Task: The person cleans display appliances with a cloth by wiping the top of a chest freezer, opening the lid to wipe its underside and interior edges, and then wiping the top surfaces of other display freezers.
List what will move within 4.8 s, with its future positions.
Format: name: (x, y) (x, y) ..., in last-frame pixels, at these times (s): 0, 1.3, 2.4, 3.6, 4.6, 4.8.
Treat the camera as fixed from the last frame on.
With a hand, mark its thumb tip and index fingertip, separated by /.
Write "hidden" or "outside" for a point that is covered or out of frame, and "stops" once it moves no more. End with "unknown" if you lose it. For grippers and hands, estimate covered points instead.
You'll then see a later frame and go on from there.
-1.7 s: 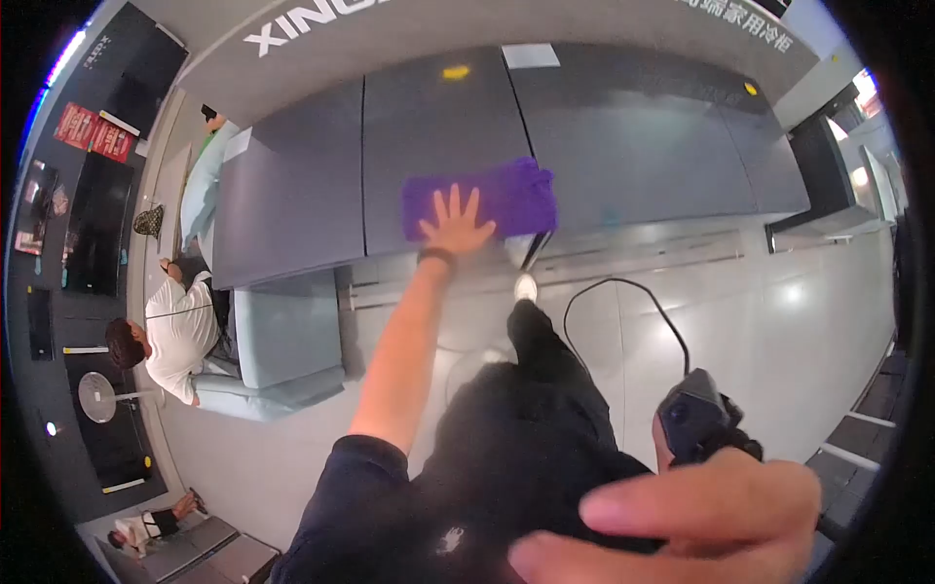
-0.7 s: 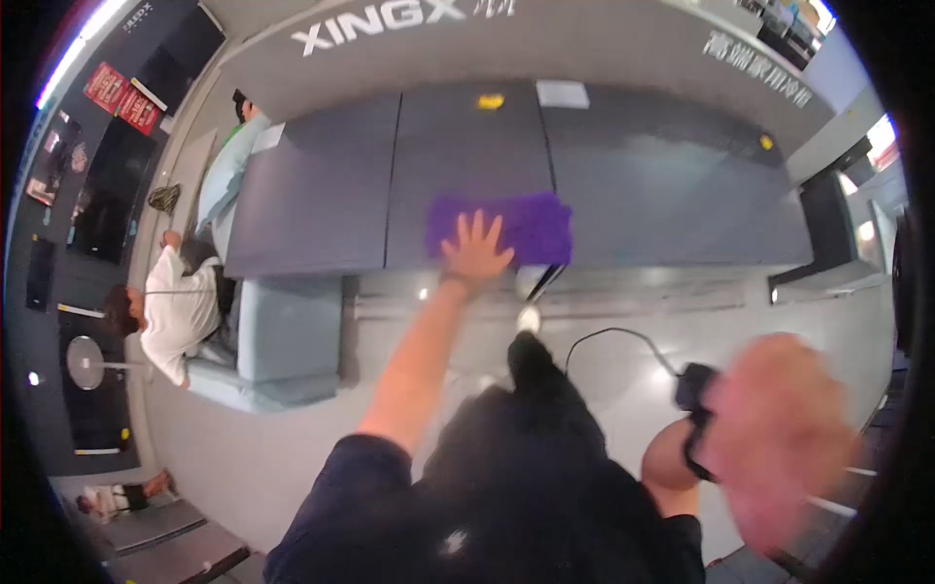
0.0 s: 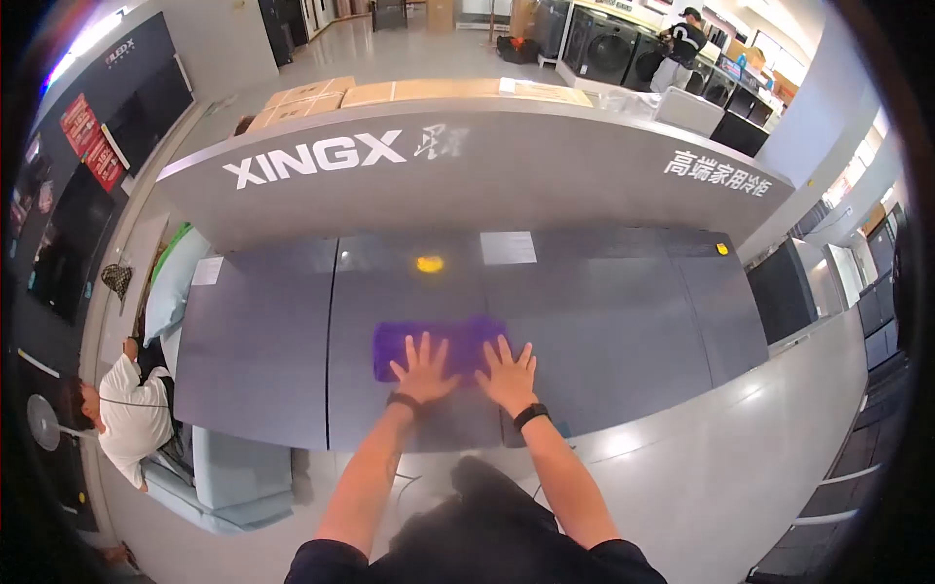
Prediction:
purple cloth: (440, 350) (438, 421) (438, 304) (435, 421) (428, 293) (427, 306)
left hand: (461, 381)/(441, 341) (454, 454)/(437, 421) (459, 330)/(441, 301) (438, 451)/(413, 418) (433, 319)/(414, 289) (425, 331)/(409, 304)
right hand: (478, 375)/(489, 344) (482, 443)/(496, 414) (471, 314)/(482, 289) (481, 450)/(493, 414) (463, 318)/(476, 290) (459, 343)/(474, 313)

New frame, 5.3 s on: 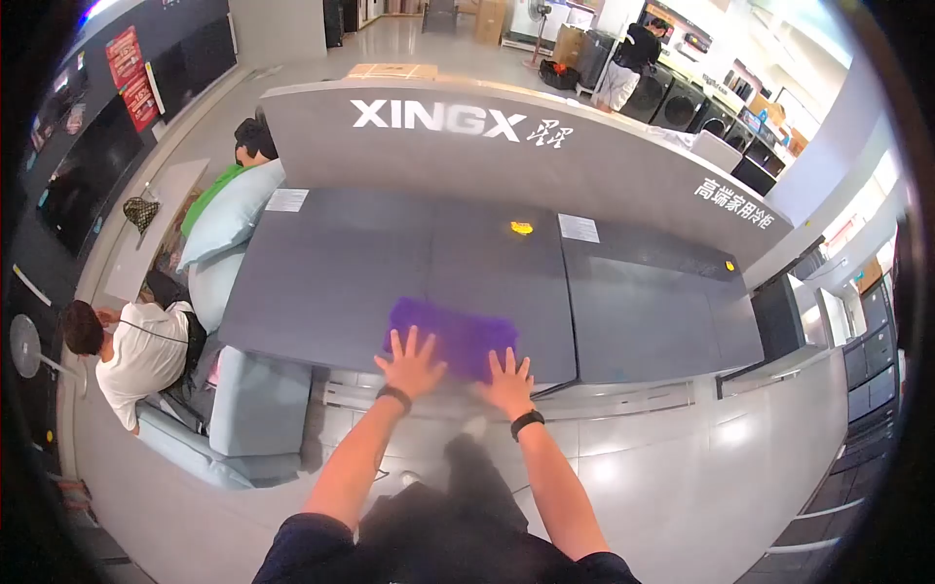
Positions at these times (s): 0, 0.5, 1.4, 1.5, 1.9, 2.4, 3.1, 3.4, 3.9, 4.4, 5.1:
purple cloth: (451, 339) (426, 309) (418, 207) (411, 219) (360, 309) (338, 321) (341, 210) (339, 206) (296, 291) (280, 310) (316, 214)
left hand: (446, 365)/(430, 336) (428, 336)/(408, 305) (418, 228)/(407, 205) (411, 242)/(401, 220) (353, 339)/(345, 305) (332, 348)/(324, 315) (343, 232)/(330, 213) (341, 226)/(331, 209) (292, 319)/(288, 292) (281, 339)/(276, 310) (319, 235)/(313, 219)
right hand: (476, 384)/(493, 351) (457, 342)/(470, 317) (437, 231)/(448, 215) (432, 247)/(442, 229) (388, 347)/(402, 323) (363, 349)/(376, 327) (360, 223)/(369, 209) (356, 221)/(366, 206) (312, 318)/(324, 296) (298, 337)/(307, 315) (330, 228)/(339, 214)

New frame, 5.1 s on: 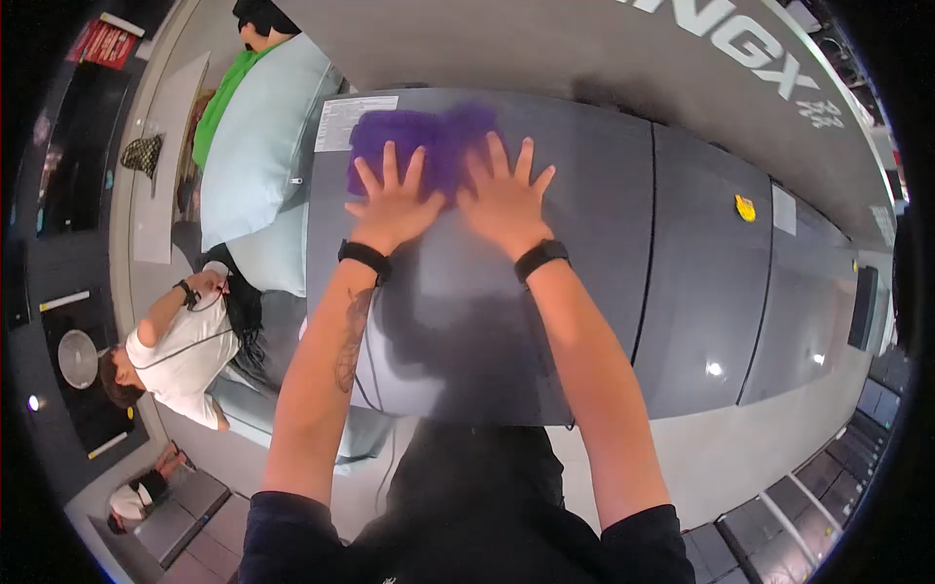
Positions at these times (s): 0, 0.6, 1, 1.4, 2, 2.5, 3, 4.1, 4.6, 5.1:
purple cloth: (427, 152) (439, 212) (474, 355) (563, 397) (646, 262) (660, 205) (740, 369) (816, 324) (821, 248) (825, 310)
left hand: (443, 198)/(418, 154) (451, 265)/(424, 214) (480, 389)/(451, 350) (565, 427)/(552, 390) (645, 305)/(641, 256) (634, 233)/(626, 185) (728, 392)/(732, 365) (814, 335)/(811, 324) (822, 246)/(818, 238) (823, 317)/(824, 301)
right hand: (465, 186)/(475, 149) (482, 253)/(491, 212) (520, 383)/(530, 348) (592, 429)/(608, 403) (667, 309)/(677, 279) (680, 264)/(693, 231) (754, 391)/(757, 383) (817, 334)/(826, 319) (825, 246)/(831, 237) (825, 324)/(832, 305)

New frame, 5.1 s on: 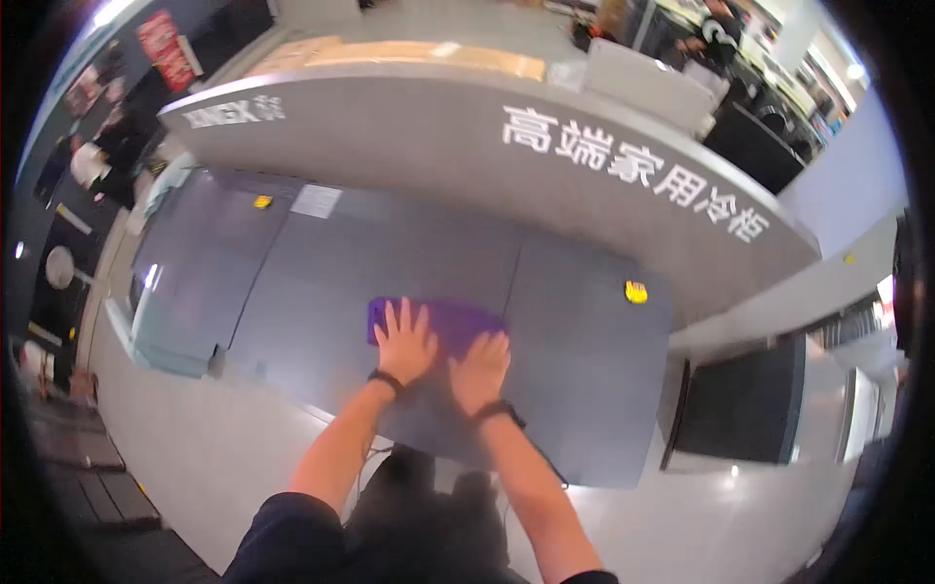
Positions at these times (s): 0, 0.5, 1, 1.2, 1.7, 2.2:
purple cloth: (437, 327) (438, 383) (406, 276) (350, 247) (348, 275) (465, 414)
left hand: (432, 338)/(421, 308) (443, 409)/(432, 377) (408, 287)/(391, 263) (351, 258)/(335, 238) (351, 288)/(330, 268) (462, 435)/(443, 399)
right hand: (453, 356)/(489, 334) (452, 409)/(486, 380) (413, 274)/(450, 248) (357, 239)/(386, 208) (361, 269)/(384, 238) (476, 418)/(513, 393)

